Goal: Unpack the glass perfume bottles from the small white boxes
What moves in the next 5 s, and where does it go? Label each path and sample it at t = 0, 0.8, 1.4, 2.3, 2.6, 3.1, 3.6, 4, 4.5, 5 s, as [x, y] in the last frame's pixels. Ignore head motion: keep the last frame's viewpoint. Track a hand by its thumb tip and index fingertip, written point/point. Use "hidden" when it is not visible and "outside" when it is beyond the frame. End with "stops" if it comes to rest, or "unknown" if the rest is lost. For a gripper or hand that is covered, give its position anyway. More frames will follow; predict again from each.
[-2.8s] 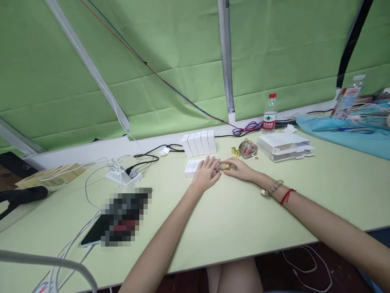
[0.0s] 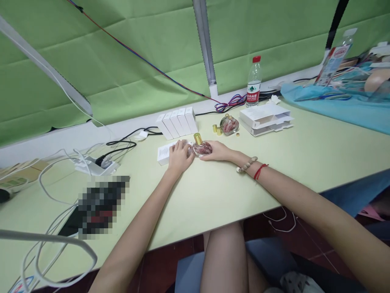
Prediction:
gold bottle cap: [198, 139] [198, 141] [196, 143] [200, 134] [210, 128] [209, 139] [208, 140] [206, 144] stops
left hand: [192, 152]/[191, 148] [189, 149]/[194, 146] [204, 155]/[201, 148] [206, 155]/[202, 151] [205, 155]/[201, 153] [203, 153]/[199, 154] stops
right hand: [201, 158]/[202, 151] [197, 151]/[199, 144] [196, 148]/[196, 145] [198, 137]/[199, 138] [209, 128]/[208, 133] [208, 144]/[209, 143] [207, 142]/[208, 143] [206, 146]/[206, 145] [206, 147]/[205, 147] [208, 150]/[205, 146]

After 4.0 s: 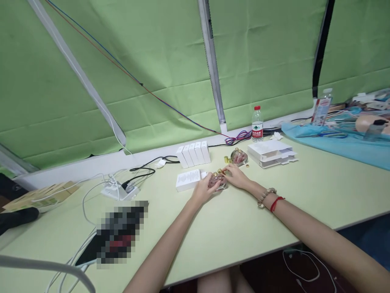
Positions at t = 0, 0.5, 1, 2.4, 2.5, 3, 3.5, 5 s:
round glass perfume bottle: [218, 181] [218, 181] [218, 181] [232, 195] [235, 197] [235, 197] [237, 195] [227, 168]
gold bottle cap: [221, 172] [222, 171] [222, 173] [232, 165] [233, 165] [235, 166] [236, 166] [244, 160]
left hand: [220, 182]/[215, 182] [221, 182]/[216, 183] [220, 183]/[216, 183] [233, 200]/[232, 189] [236, 202]/[235, 191] [236, 202]/[235, 191] [237, 202]/[236, 190] [230, 173]/[225, 167]
right hand: [222, 174]/[222, 173] [222, 175]/[220, 174] [223, 177]/[220, 174] [234, 170]/[234, 163] [234, 169]/[235, 163] [236, 170]/[235, 166] [237, 170]/[235, 167] [241, 166]/[242, 159]

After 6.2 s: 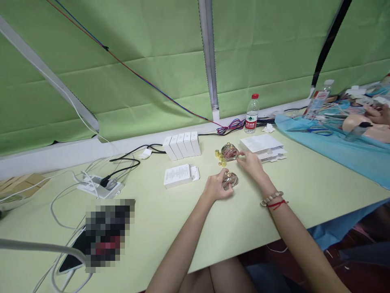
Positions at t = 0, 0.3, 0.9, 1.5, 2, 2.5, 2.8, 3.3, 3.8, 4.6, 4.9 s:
round glass perfume bottle: [230, 180] [231, 183] [234, 184] [234, 183] [234, 183] [232, 178] [229, 170] [228, 166] [229, 161] [231, 159] [232, 157]
left hand: [229, 186]/[230, 175] [230, 186]/[227, 185] [233, 187]/[229, 186] [233, 186]/[230, 186] [233, 186]/[235, 177] [234, 186]/[232, 173] [233, 178]/[225, 165] [225, 175]/[227, 168] [226, 176]/[226, 163] [229, 179]/[230, 164] [230, 181]/[234, 168]
right hand: [238, 159]/[237, 155] [241, 164]/[236, 164] [231, 168]/[230, 166] [225, 171]/[223, 170] [223, 173]/[221, 167] [225, 160]/[222, 161] [232, 151]/[228, 157] [237, 148]/[232, 154] [240, 148]/[237, 146] [238, 156]/[238, 144] [232, 157]/[237, 145]

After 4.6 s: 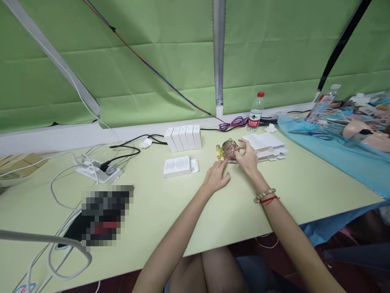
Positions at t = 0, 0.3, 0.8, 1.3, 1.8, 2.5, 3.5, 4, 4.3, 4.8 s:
small white perfume box: [177, 168] [177, 168] [177, 168] [177, 168] [173, 169] [196, 174] [195, 173] [183, 171] stops
white cardboard box insert: hidden hidden hidden hidden hidden hidden [210, 172] [208, 164] [215, 156] [270, 131]
left hand: [228, 174]/[229, 159] [228, 176]/[233, 164] [227, 174]/[232, 167] [226, 174]/[231, 169] [189, 159]/[190, 154] [207, 164]/[205, 164] [204, 162]/[204, 163] [190, 160]/[191, 161] stops
right hand: [238, 152]/[239, 141] [232, 152]/[238, 141] [233, 152]/[242, 140] [232, 151]/[241, 140] [219, 161]/[218, 162] [214, 170]/[214, 166] [212, 169]/[219, 172] [221, 156]/[220, 156] [229, 149]/[227, 147] [281, 146]/[290, 140]

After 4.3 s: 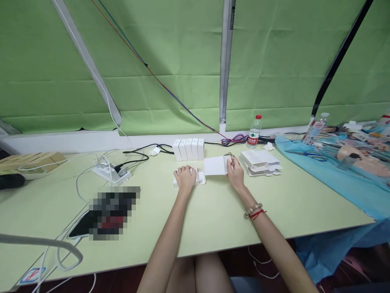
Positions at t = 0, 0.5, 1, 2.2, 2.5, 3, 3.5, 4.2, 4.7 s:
small white perfume box: [185, 177] [185, 178] [186, 179] [206, 183] [208, 184] [204, 180] [202, 177] [252, 154] [261, 158]
white cardboard box insert: [216, 166] [264, 148] [273, 156] stops
left hand: [192, 169]/[192, 170] [192, 170]/[192, 170] [193, 169]/[193, 170] [215, 175]/[215, 177] [216, 174]/[217, 178] [205, 169]/[211, 172] [202, 168]/[207, 168] [188, 171]/[195, 170] [184, 170]/[190, 170]
right hand: [229, 161]/[227, 159] [275, 162]/[284, 157] [280, 166]/[288, 164] [280, 167]/[279, 162] [285, 164]/[291, 160] [216, 175]/[214, 168] [215, 176]/[213, 169] [260, 158]/[262, 153] [259, 159]/[273, 159]

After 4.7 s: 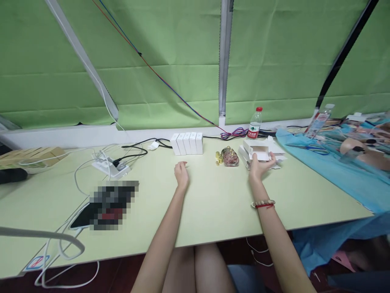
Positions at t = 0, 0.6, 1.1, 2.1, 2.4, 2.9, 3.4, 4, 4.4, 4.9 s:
left hand: [181, 164]/[188, 164] [180, 165]/[186, 164] [190, 164]/[195, 166] [202, 158]/[200, 146] [202, 154]/[200, 140] [202, 153]/[199, 142] [199, 153]/[199, 152] [204, 155]/[205, 142] [203, 155]/[204, 141] [205, 147]/[201, 134]
right hand: [257, 153]/[272, 153] [269, 157]/[273, 151] [222, 166]/[218, 166] [213, 175]/[208, 174] stops

